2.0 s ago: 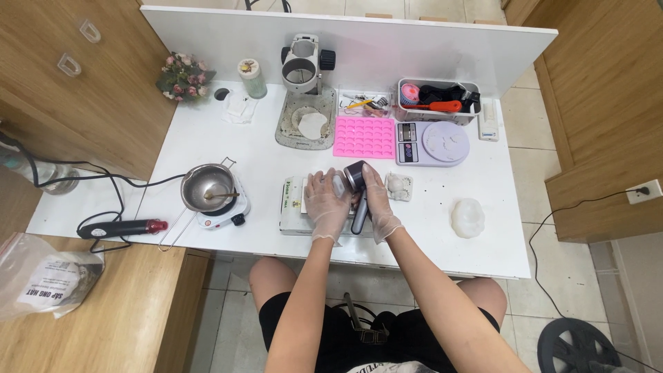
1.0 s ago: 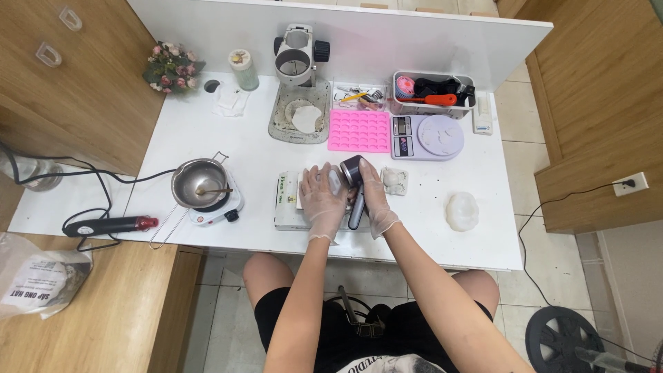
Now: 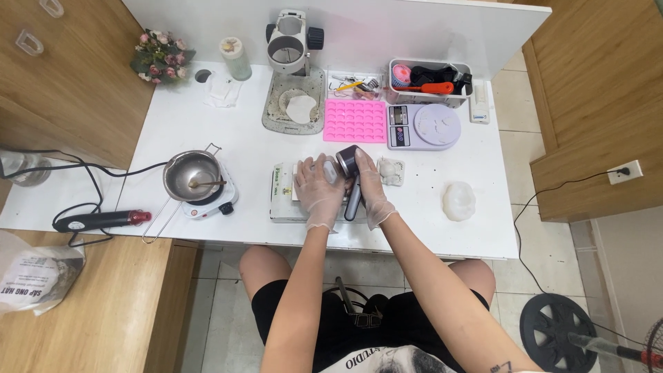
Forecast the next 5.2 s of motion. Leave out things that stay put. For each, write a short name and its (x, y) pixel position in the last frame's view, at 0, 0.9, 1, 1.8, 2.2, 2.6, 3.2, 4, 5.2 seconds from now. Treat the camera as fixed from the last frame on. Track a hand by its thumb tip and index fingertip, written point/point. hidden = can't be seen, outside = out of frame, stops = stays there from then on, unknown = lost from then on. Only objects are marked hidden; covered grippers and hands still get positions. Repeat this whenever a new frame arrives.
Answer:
black and silver handheld fan: (350, 170) (350, 169) (350, 169) (349, 172) (350, 171) (349, 172) (347, 173) (345, 179) (344, 183)
translucent square mold: (322, 173) (323, 172) (322, 172) (323, 176) (324, 179) (322, 179) (321, 178) (321, 182) (320, 186)
left hand: (343, 175)/(323, 155) (343, 174)/(323, 155) (343, 175)/(323, 155) (339, 181)/(313, 156) (340, 191)/(303, 166) (342, 187)/(299, 167) (344, 189)/(299, 170) (346, 191)/(300, 172) (345, 194)/(296, 175)
right hand: (359, 152)/(351, 151) (359, 151)/(350, 151) (359, 151)/(350, 151) (359, 148)/(345, 160) (360, 148)/(347, 156) (357, 149)/(346, 158) (358, 153)/(350, 158) (355, 158)/(351, 163) (354, 161)/(348, 165)

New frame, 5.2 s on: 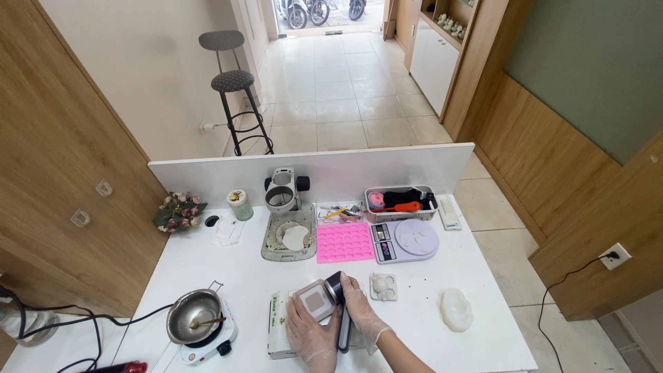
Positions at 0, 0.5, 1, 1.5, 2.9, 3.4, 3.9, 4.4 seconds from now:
left hand: (339, 307)/(292, 293) (338, 309)/(296, 294) (342, 305)/(299, 286) (341, 305)/(303, 286) (335, 311)/(298, 289) (335, 313)/(303, 284) (336, 312)/(309, 283) (341, 306)/(319, 280)

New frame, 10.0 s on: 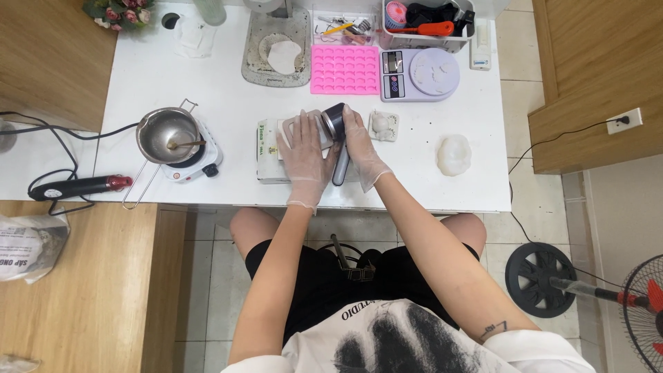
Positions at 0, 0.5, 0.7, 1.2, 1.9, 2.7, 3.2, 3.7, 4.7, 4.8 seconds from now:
left hand: (337, 147)/(309, 116) (337, 146)/(312, 113) (337, 147)/(312, 114) (336, 144)/(313, 113) (320, 142)/(285, 107) (328, 147)/(305, 112) (331, 145)/(311, 111) (330, 146)/(310, 111) (325, 144)/(310, 109) (325, 143)/(310, 109)

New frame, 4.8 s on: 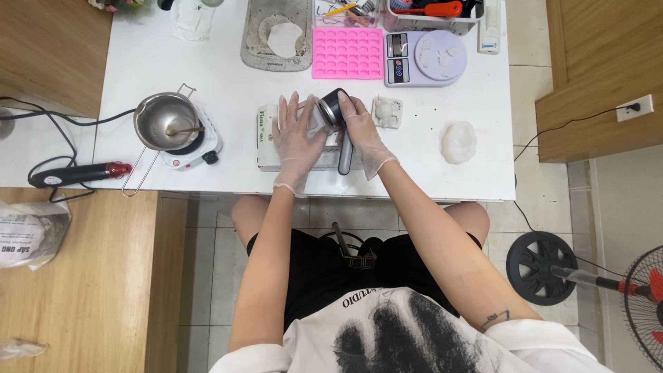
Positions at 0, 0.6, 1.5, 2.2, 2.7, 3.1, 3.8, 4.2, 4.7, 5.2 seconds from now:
right hand: (341, 95)/(339, 100) (341, 96)/(340, 102) (329, 105)/(336, 105) (335, 101)/(336, 108) (341, 97)/(337, 110) (342, 95)/(338, 110) (341, 97)/(340, 107) (338, 97)/(340, 105) (339, 97)/(341, 105) (335, 101)/(339, 107)

